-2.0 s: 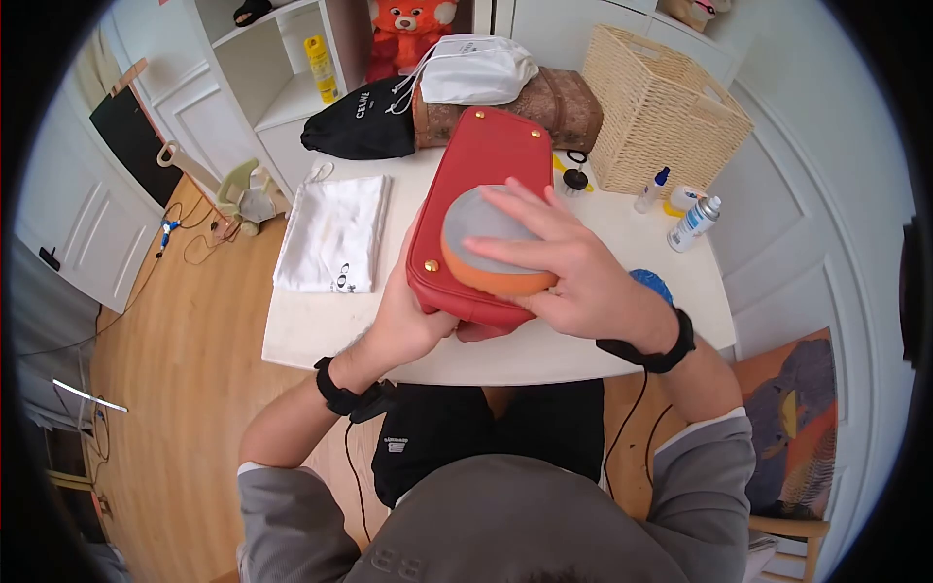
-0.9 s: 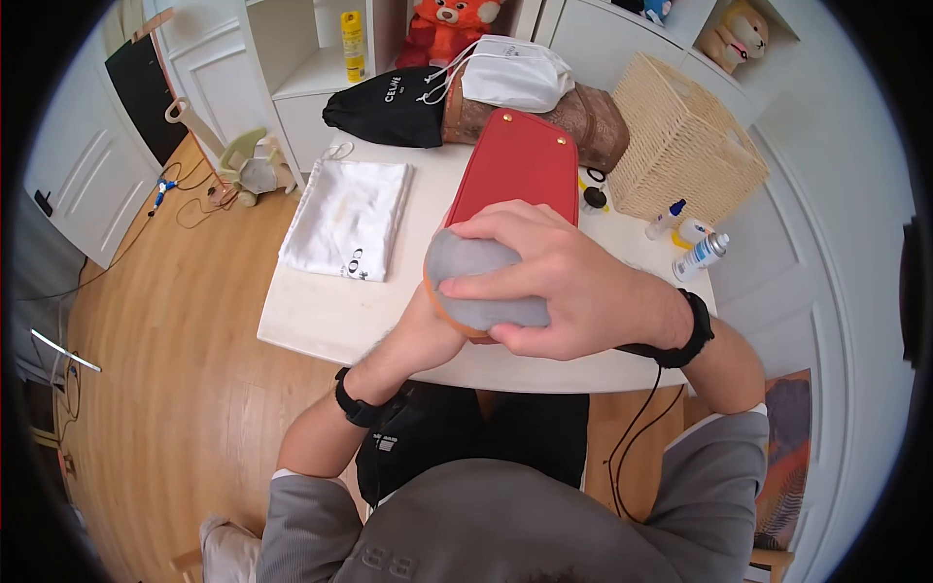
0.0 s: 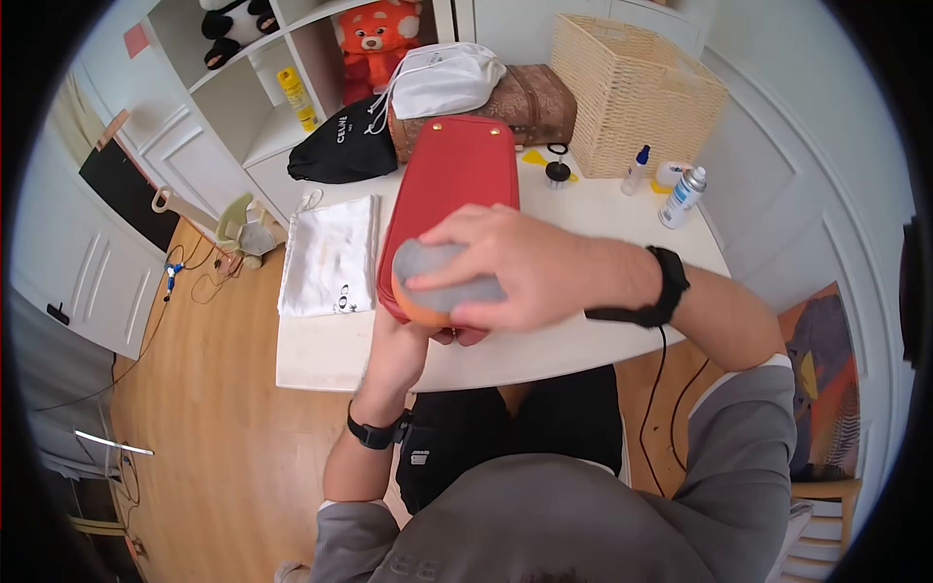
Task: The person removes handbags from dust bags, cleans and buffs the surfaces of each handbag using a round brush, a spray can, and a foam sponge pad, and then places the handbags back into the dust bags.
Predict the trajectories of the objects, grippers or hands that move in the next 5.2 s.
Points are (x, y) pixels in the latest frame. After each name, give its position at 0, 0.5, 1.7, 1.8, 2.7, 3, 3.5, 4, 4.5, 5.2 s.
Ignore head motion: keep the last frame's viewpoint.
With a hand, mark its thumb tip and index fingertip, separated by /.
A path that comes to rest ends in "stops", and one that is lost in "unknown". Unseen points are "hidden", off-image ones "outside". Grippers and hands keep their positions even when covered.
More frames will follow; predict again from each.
red leather handbag: (452, 197) (447, 237) (452, 247) (452, 234) (458, 228) (457, 188) (460, 232) (463, 194) (469, 220) (525, 232)
round grey and orange sponge pad: (445, 281) (470, 185) (419, 190) (433, 138) (475, 136) (446, 252) (470, 137) (460, 296) (604, 200) (617, 220)
left hand: (439, 297)/(443, 267) (441, 303)/(444, 273) (435, 291)/(395, 240) (434, 291)/(389, 234) (445, 292)/(394, 232) (447, 293)/(393, 233) (450, 292)/(392, 230) (435, 279)/(382, 228) (457, 296)/(449, 262) (421, 251)/(433, 248)
right hand: (468, 312)/(424, 285) (476, 219)/(457, 188) (434, 223)/(400, 197) (438, 166)/(420, 144) (477, 160)/(459, 138) (461, 291)/(420, 257) (475, 164)/(456, 138) (491, 335)/(436, 304) (599, 219)/(596, 184) (553, 225)/(554, 200)

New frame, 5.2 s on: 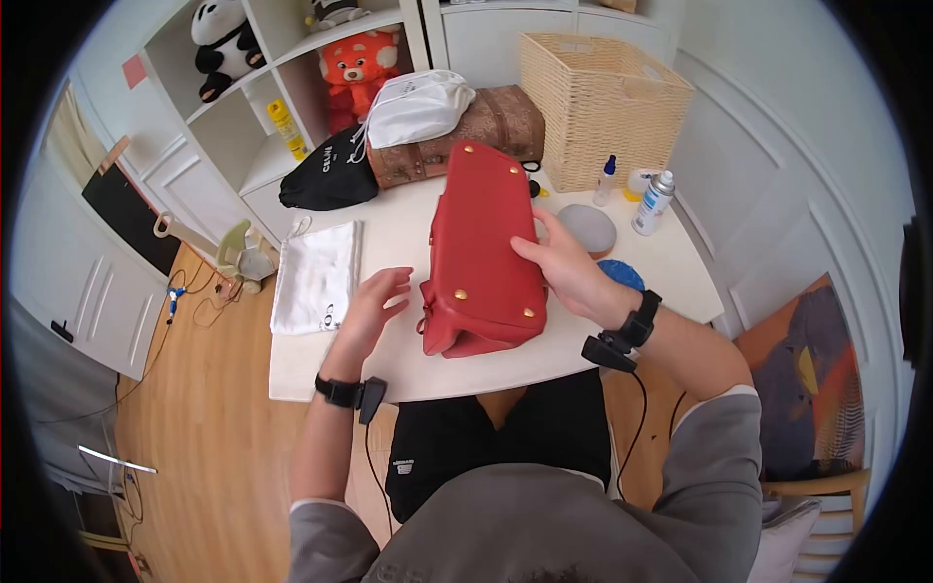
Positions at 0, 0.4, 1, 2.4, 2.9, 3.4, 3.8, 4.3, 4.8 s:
red leather handbag: (485, 248) (488, 250) (449, 242) (461, 251) (459, 246) (450, 227) (442, 197) stops
white satin Coach dust bag: (316, 277) (316, 277) (316, 277) (316, 277) (316, 277) (316, 277) (316, 277) (315, 276) (341, 315)
left hand: (394, 270)/(408, 267) (440, 270)/(443, 277) (404, 225)/(399, 199) (405, 250)/(385, 206) (404, 242)/(387, 204) (396, 226)/(379, 187) (397, 193)/(379, 158) (352, 291)/(339, 283) (309, 317)/(291, 302)
right hand: (509, 239)/(515, 216) (527, 257)/(528, 219) (519, 262)/(505, 233) (496, 235)/(502, 187) (490, 229)/(502, 189) (483, 211)/(491, 172) (474, 179)/(478, 142) stops

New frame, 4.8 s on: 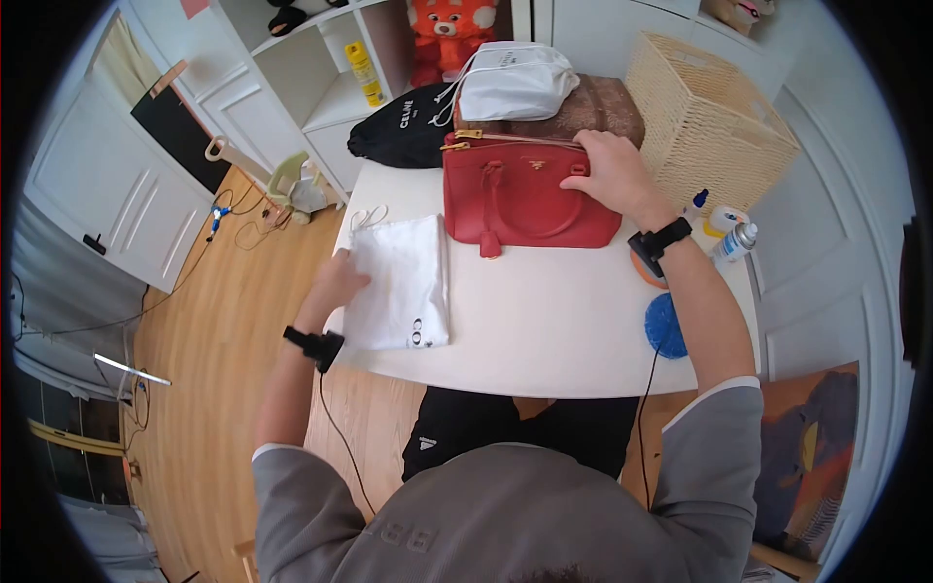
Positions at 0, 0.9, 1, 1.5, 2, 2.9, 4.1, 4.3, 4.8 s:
red leather handbag: (531, 192) (530, 173) stops
white satin Coach dust bag: (398, 283) (429, 274) (443, 284) (502, 303) (561, 293) (607, 290) (552, 268) (547, 265) (505, 287)
left hand: (364, 279)/(347, 259) (410, 256)/(425, 243) (440, 255)/(454, 240) (520, 273)/(538, 263) (517, 305)/(534, 270) (457, 241)/(457, 232) (443, 255)/(460, 191) (475, 264)/(503, 194) (354, 278)/(375, 229)
right hand: (567, 183)/(583, 151) (493, 244)/(486, 198) (493, 290)/(484, 252) (557, 297)/(551, 284) (623, 255)/(623, 250) (763, 220)/(749, 188) (656, 306)/(659, 247) (567, 327)/(545, 297) (556, 289)/(541, 256)

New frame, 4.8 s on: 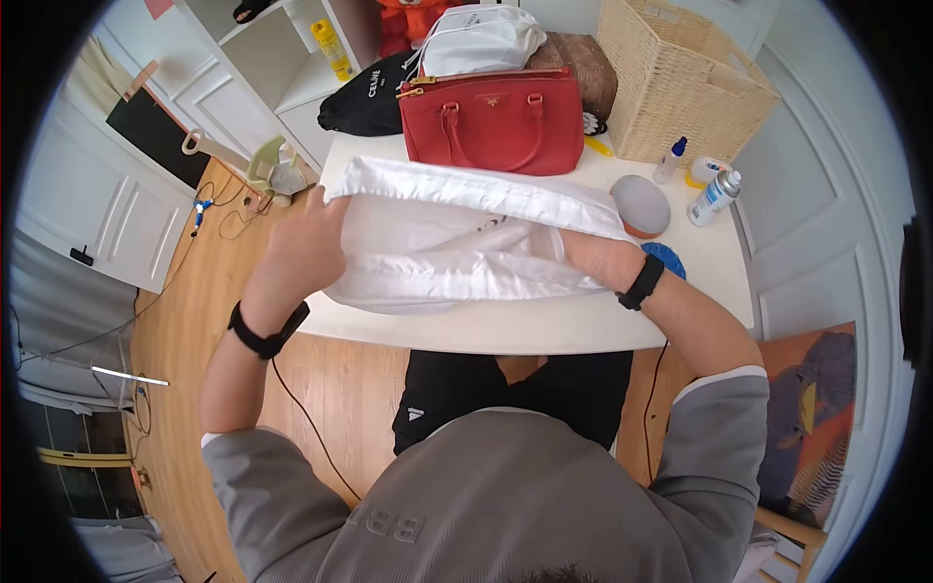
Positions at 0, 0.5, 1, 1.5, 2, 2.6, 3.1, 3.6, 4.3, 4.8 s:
white satin Coach dust bag: (469, 236) (490, 265) (501, 266) (503, 260) (497, 244) (491, 249) (489, 251) (489, 251) (485, 253) (495, 247)
left hand: (322, 244)/(341, 194) (474, 287)/(484, 279) (438, 275)/(426, 224) (453, 245)/(449, 222) (448, 254)/(450, 238) (405, 257)/(419, 207) (400, 272)/(412, 217) (399, 277)/(418, 224) (412, 266)/(402, 225) (432, 265)/(439, 249)
right hand: (527, 237)/(511, 206) (530, 249)/(516, 230) (565, 288)/(556, 266) (550, 246)/(554, 233) (546, 249)/(539, 227) (592, 249)/(583, 222) (559, 256)/(539, 213) (578, 246)/(557, 198) (575, 273)/(552, 222) (522, 155)/(516, 102)

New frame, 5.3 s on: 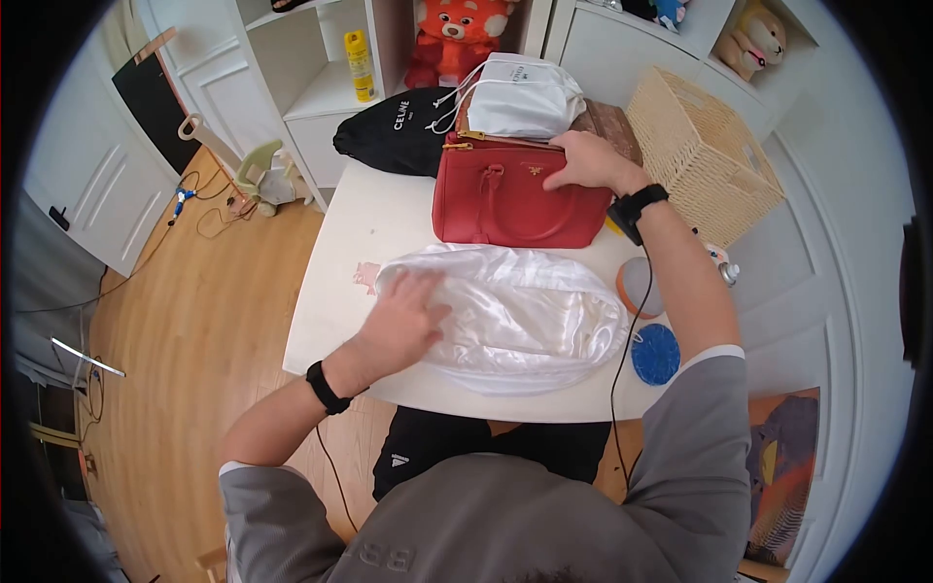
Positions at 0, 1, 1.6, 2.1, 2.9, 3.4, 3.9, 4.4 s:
red leather handbag: (520, 192) (496, 275) (504, 302) (522, 285) (561, 310) (542, 279) hidden hidden
white satin Coach dust bag: (503, 316) (505, 360) (496, 368) (504, 330) (504, 355) (565, 320) (548, 307) (535, 316)
left hand: (433, 338)/(448, 307) (421, 322)/(429, 273) (400, 288)/(418, 228) (414, 167)/(428, 157) (518, 314)/(510, 279) (491, 300)/(489, 269) (326, 228)/(343, 222) (359, 260)/(348, 251)
right hand: (554, 196)/(550, 162) (562, 289)/(570, 269) (552, 301)/(565, 283) (552, 311)/(559, 293) (594, 306)/(590, 298) (701, 231)/(692, 230) (710, 254)/(707, 242) (703, 247)/(690, 253)

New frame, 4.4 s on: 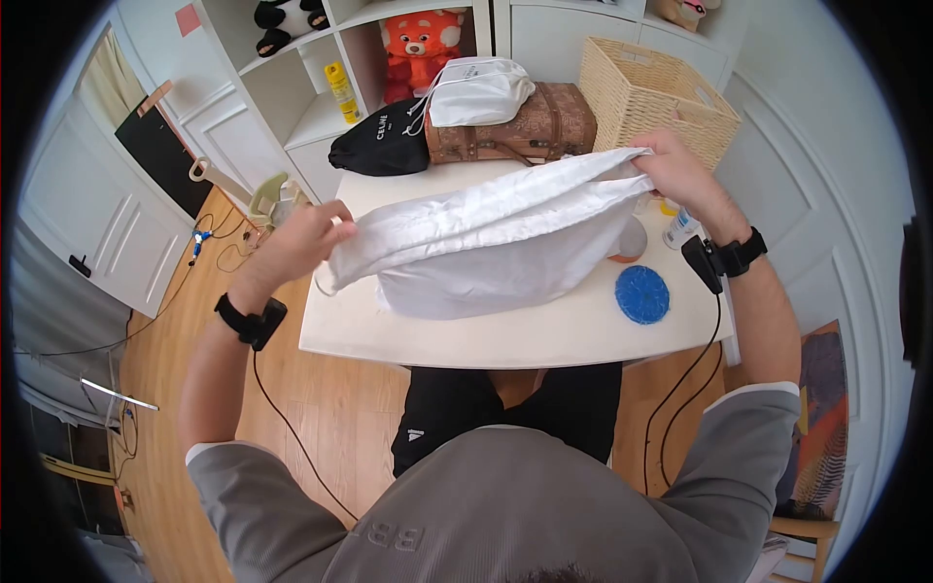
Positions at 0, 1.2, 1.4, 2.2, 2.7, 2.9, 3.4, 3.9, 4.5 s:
red leather handbag: hidden hidden hidden (490, 250) (483, 247) (484, 247) (509, 252) hidden hidden
white satin Coach dust bag: (488, 245) (486, 229) (485, 215) (485, 246) (483, 242) (483, 241) (491, 245) (491, 229) (489, 222)
left hand: (346, 225)/(339, 222) (303, 164)/(306, 163) (309, 131)/(310, 127) (429, 221)/(428, 184) (432, 217)/(427, 198) (430, 225)/(429, 188) (346, 256)/(345, 219) (299, 184)/(272, 187) (248, 148)/(239, 154)
right hand: (632, 161)/(624, 171) (642, 153)/(652, 171) (649, 141)/(653, 158) (528, 220)/(524, 186) (521, 217)/(543, 200) (519, 222)/(543, 196) (647, 239)/(650, 221) (683, 180)/(677, 188) (723, 138)/(709, 153)

